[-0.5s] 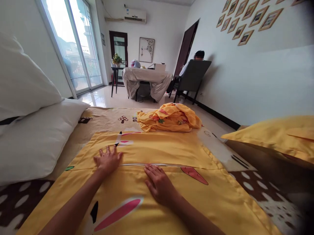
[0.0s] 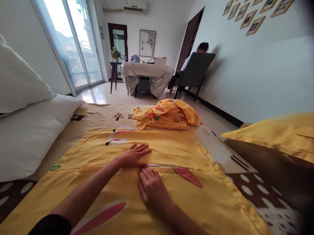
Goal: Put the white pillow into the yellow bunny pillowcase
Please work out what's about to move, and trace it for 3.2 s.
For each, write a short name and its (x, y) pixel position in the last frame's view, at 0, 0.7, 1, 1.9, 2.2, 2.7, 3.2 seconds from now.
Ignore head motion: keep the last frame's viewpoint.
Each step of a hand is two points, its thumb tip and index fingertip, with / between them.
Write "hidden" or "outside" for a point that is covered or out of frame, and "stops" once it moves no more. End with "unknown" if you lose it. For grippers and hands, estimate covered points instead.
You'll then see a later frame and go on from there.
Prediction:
left hand: (147, 166)/(152, 151) (145, 156)/(148, 153) (142, 149)/(144, 150) (148, 156)/(154, 151) (142, 148)/(149, 144) (146, 150)/(150, 142) (140, 148)/(141, 140)
right hand: (139, 183)/(137, 172) (139, 191)/(138, 189) (137, 195)/(138, 198) (164, 160)/(161, 154) (159, 167)/(158, 156) (135, 212)/(131, 194) (139, 202)/(131, 192)

